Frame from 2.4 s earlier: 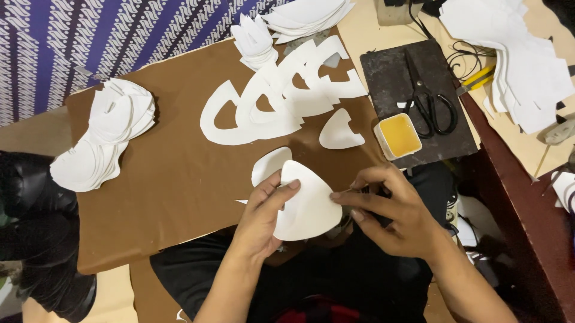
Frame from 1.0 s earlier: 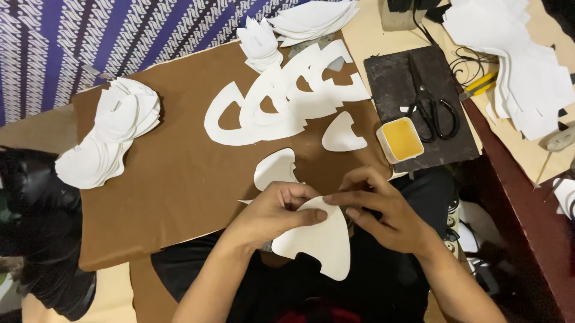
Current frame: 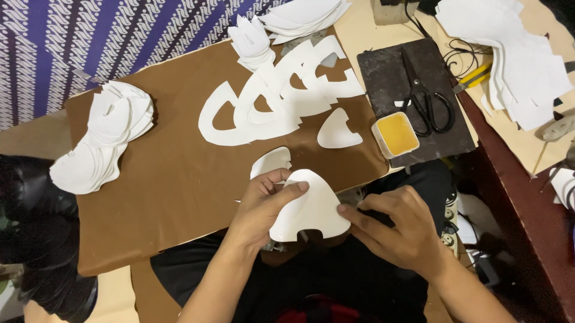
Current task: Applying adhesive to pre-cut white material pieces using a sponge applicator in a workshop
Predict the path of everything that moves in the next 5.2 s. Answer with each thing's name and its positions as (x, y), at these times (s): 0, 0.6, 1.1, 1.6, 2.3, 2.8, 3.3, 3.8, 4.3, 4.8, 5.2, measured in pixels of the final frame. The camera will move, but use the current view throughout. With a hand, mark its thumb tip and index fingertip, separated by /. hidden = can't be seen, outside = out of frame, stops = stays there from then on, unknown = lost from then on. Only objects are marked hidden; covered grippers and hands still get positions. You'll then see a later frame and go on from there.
white notched toe-shaped piece: (307, 208) (315, 245) (313, 231) (313, 214) (313, 150) (302, 149) stops
white notched toe-shaped piece: (270, 162) (270, 162) (270, 162) (270, 162) (270, 162) (267, 167) (265, 171) (271, 172) (260, 184) (257, 183) (257, 171)
left hand: (307, 184)/(306, 185) (321, 237)/(321, 225) (326, 214)/(331, 205) (319, 196)/(319, 197) (309, 139)/(299, 133) (295, 138)/(284, 125) (272, 180)/(258, 174) (272, 182)/(261, 172) (257, 184)/(247, 174) (245, 172)/(244, 171) (289, 169)/(268, 166)
right hand: (350, 215)/(344, 206) (342, 210)/(344, 211) (341, 203)/(327, 195) (344, 203)/(365, 210) (387, 186)/(389, 172) (382, 185)/(382, 172) (386, 180)/(388, 168) (402, 172)/(406, 158) (383, 157)/(397, 141) (392, 165)/(400, 150) (393, 171)/(404, 155)

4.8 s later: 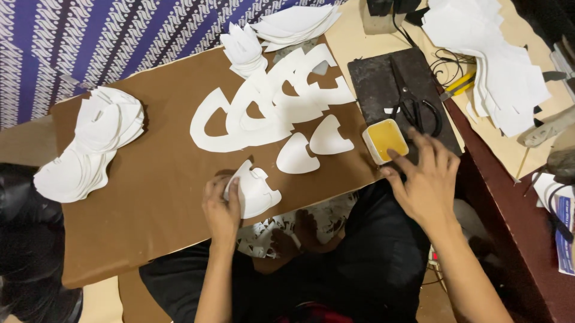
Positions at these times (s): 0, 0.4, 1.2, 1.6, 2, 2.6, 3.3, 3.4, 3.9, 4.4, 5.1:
white notched toe-shaped piece: (249, 189) (253, 175) (284, 194) (283, 202) (286, 194) (289, 200) (297, 238) (297, 236) (295, 216) (289, 217) (284, 207)
left hand: (237, 178)/(236, 177) (281, 175)/(260, 172) (313, 195)/(305, 187) (316, 208)/(311, 191) (312, 203)/(306, 184) (292, 200)/(293, 180) (311, 221)/(311, 218) (313, 217)/(317, 212) (298, 201)/(303, 186) (303, 209)/(307, 197) (293, 200)/(294, 185)
right hand: (382, 170)/(390, 155) (383, 176)/(394, 161) (362, 193)/(359, 182) (336, 203)/(319, 195) (339, 200)/(324, 197) (316, 199)/(329, 162) (326, 210)/(314, 195) (328, 208)/(315, 193) (337, 208)/(320, 197) (322, 211)/(322, 187) (337, 206)/(320, 199)

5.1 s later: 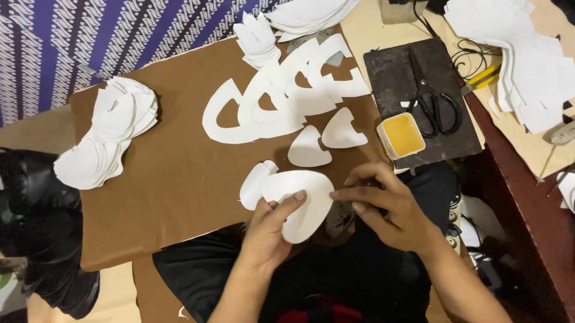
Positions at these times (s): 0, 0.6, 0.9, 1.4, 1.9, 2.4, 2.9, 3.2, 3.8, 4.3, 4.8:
white notched toe-shaped piece: (301, 200) (322, 225) (320, 233) (317, 220) (313, 207) (324, 246) (320, 223) (302, 198) (247, 181) (263, 172) (265, 164)
white notched toe-shaped piece: (254, 185) (254, 185) (254, 185) (254, 185) (254, 185) (254, 185) (254, 185) (254, 185) (277, 180) (320, 183) (457, 144)
left hand: (306, 194)/(307, 179) (329, 224)/(333, 203) (328, 220)/(326, 216) (325, 204)/(325, 201) (319, 190)/(318, 187) (334, 237)/(336, 222) (332, 205)/(330, 195) (302, 182)/(298, 176) (239, 167)/(239, 173) (256, 159)/(253, 161) (270, 161)/(243, 148)
right hand: (352, 201)/(334, 193) (335, 214)/(328, 176) (342, 203)/(322, 196) (344, 204)/(334, 198) (357, 209)/(356, 206) (350, 210)/(349, 212) (348, 202)/(346, 200) (373, 182)/(379, 193) (266, 202)/(286, 174) (327, 194)/(356, 170) (461, 164)/(505, 151)

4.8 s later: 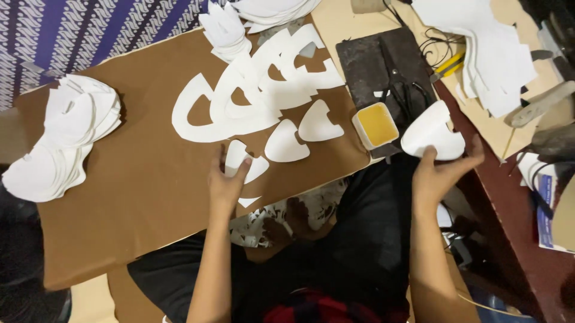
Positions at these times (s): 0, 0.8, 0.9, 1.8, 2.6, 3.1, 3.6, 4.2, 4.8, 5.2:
white notched toe-shaped piece: (431, 134) (425, 125) (428, 124) (319, 172) (292, 176) (300, 182) (303, 193) (306, 192) (307, 195) (327, 236)
left hand: (248, 160)/(219, 147) (329, 170)/(338, 158) (336, 165)/(344, 155) (335, 170)/(326, 160) (312, 172)/(302, 160) (322, 179)/(310, 163) (330, 196)/(318, 176) (333, 194)/(321, 175) (315, 193)/(316, 168) (329, 208)/(329, 177)
right hand: (435, 153)/(475, 139) (430, 122)/(452, 103) (439, 118)/(467, 100) (351, 169)/(379, 139) (374, 164)/(382, 151) (383, 172)/(396, 173) (351, 203)/(336, 189) (360, 200)/(339, 192) (336, 193)/(358, 155) (338, 207)/(348, 157)

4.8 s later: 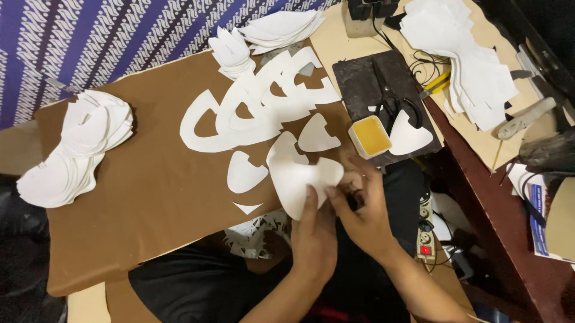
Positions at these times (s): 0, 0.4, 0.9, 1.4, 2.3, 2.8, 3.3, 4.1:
white notched toe-shaped piece: (301, 183) (318, 217) (313, 227) (314, 209) (301, 186) (301, 184) (313, 213) (315, 221)
left hand: (310, 192)/(312, 171) (323, 205)/(324, 179) (320, 210)/(323, 200) (317, 194)/(313, 196) (291, 172)/(294, 166) (285, 186)/(284, 176) (320, 203)/(318, 198) (324, 204)/(321, 197)
right hand: (330, 192)/(349, 156) (332, 206)/(340, 159) (339, 200)/(328, 186) (343, 197)/(330, 185) (342, 198)/(329, 182) (320, 198)/(346, 157) (327, 204)/(327, 163) (338, 196)/(323, 190)

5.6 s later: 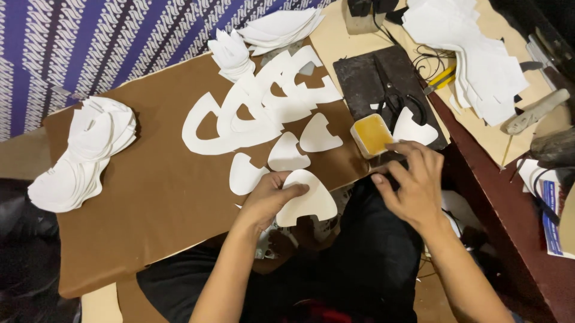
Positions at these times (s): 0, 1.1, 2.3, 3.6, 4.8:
white notched toe-shaped piece: (305, 198) (303, 196) (307, 212) (212, 178) (204, 181)
left hand: (307, 189)/(308, 184) (303, 186)/(304, 182) (319, 202)/(317, 191) (217, 173)/(203, 163) (283, 197)/(287, 186)
right hand: (373, 175)/(384, 177) (333, 191)/(325, 187) (325, 186)/(322, 185) (368, 169)/(366, 165) (393, 135)/(426, 110)

